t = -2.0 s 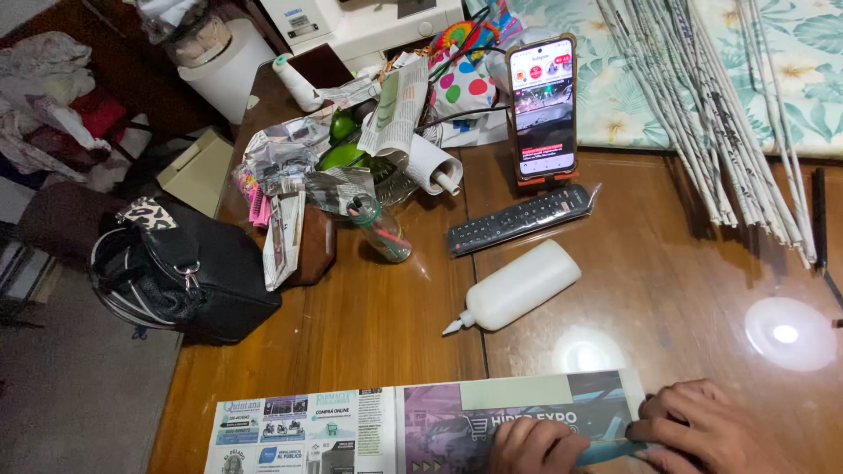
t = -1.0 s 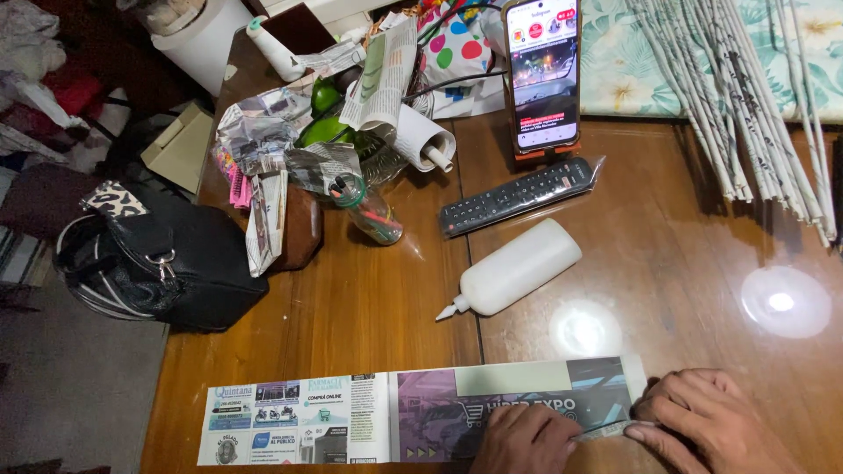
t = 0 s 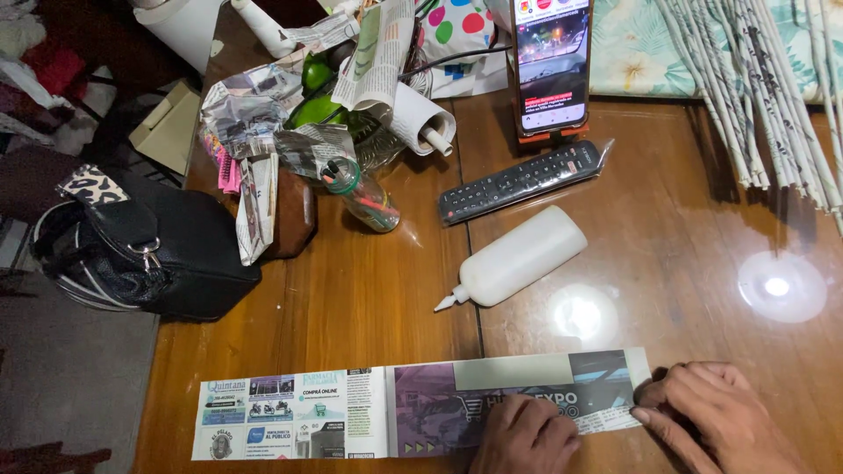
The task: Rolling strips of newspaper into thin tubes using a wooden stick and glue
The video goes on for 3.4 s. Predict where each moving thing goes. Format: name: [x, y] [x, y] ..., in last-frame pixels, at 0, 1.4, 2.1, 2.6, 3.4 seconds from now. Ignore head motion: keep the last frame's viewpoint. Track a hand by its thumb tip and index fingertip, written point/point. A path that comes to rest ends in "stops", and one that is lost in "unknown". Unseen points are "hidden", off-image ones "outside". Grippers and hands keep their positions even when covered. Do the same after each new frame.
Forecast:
newspaper strip: [421, 408] [432, 399] [442, 398] [441, 398] [417, 406]
thin wooden stick: hidden [697, 410] [723, 411] [605, 434] hidden
left hand: [576, 428]/[564, 433] [579, 429]/[578, 434] [588, 438]/[586, 442] [587, 439]/[582, 427] [584, 423]/[576, 443]
right hand: [640, 411]/[650, 412] [742, 409]/[736, 399] [706, 426]/[710, 427] [615, 441]/[621, 422] [608, 417]/[631, 418]

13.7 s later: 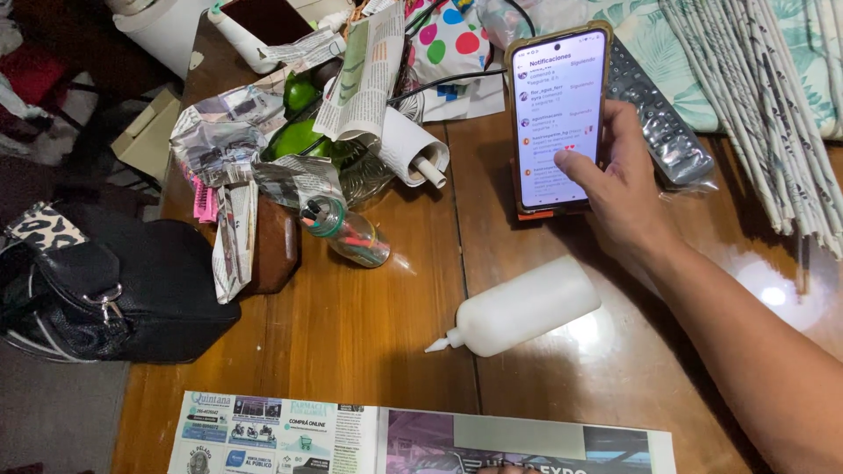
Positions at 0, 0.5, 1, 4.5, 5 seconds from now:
right hand: [562, 154]/[583, 118] [570, 150]/[580, 121] [674, 151]/[681, 133] unknown

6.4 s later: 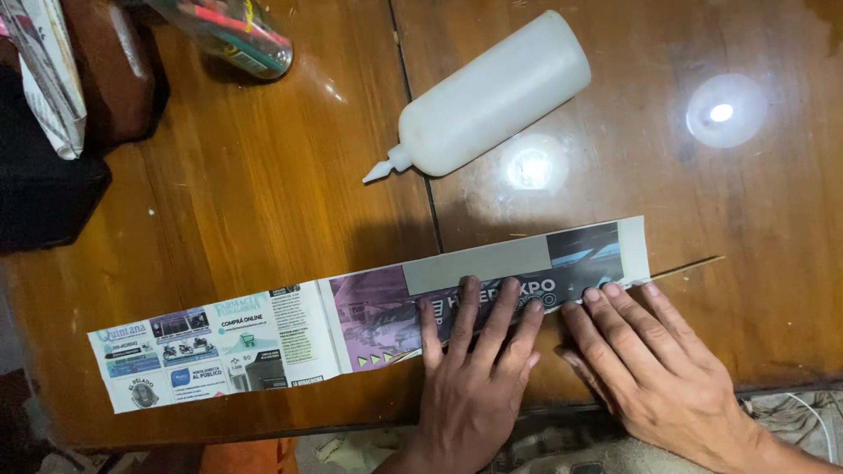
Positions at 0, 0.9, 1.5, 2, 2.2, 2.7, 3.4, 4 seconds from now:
newspaper strip: [379, 316] [379, 313] [376, 310] [376, 308] [373, 307] [389, 301] [376, 299] [375, 299]
thin wooden stick: [678, 270] [671, 259] [660, 248] [652, 246] [649, 245] hidden hidden hidden
left hand: [538, 351]/[539, 305] [547, 356]/[514, 284] [534, 333]/[486, 265] [503, 312]/[464, 260] [495, 312]/[456, 258] [479, 298]/[418, 252] [452, 312]/[386, 252] [459, 297]/[366, 246]
right hand: [564, 354]/[569, 305] [553, 351]/[562, 289] [542, 347]/[546, 285] [534, 340]/[542, 283] [530, 333]/[540, 281] [536, 338]/[546, 272] [546, 331]/[542, 269] [530, 330]/[538, 259]

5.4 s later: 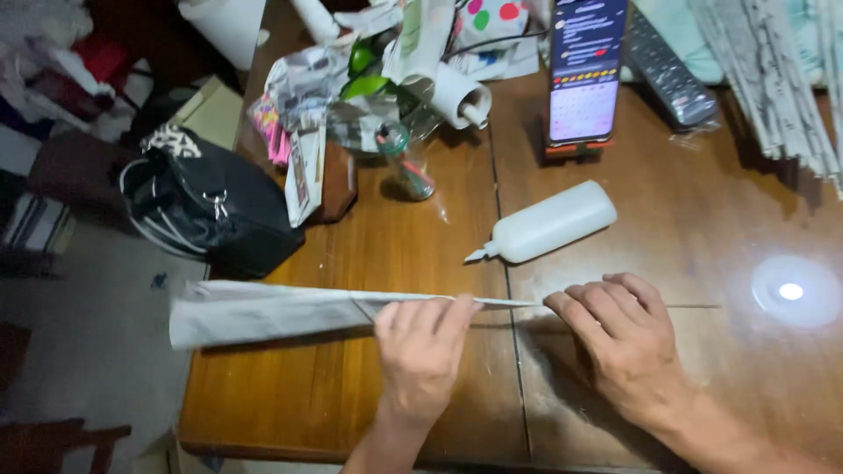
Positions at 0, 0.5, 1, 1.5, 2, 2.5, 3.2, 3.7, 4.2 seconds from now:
newspaper strip: [356, 309] [224, 206] [211, 161] [219, 138] [263, 132] [311, 132] [321, 151] [328, 141] [332, 115]
thin wooden stick: [580, 304] [573, 221] [563, 105] [603, 86] [665, 87] [719, 126] [754, 123] [758, 112] hidden
left hand: [481, 304]/[471, 304] [373, 255]/[291, 245] [214, 189]/[179, 188] [259, 166]/[217, 160] [275, 165]/[248, 153] [311, 158]/[276, 134] [346, 173]/[295, 140] [361, 172]/[312, 138] [448, 152]/[413, 130]
right hand: [545, 318]/[552, 299] [541, 271]/[509, 252] [589, 129]/[653, 54] [585, 126]/[648, 49] [724, 95]/[741, 0] [716, 167]/[755, 109] [797, 102]/[746, 173] [799, 97]/[774, 145] [604, 182]/[634, 145]

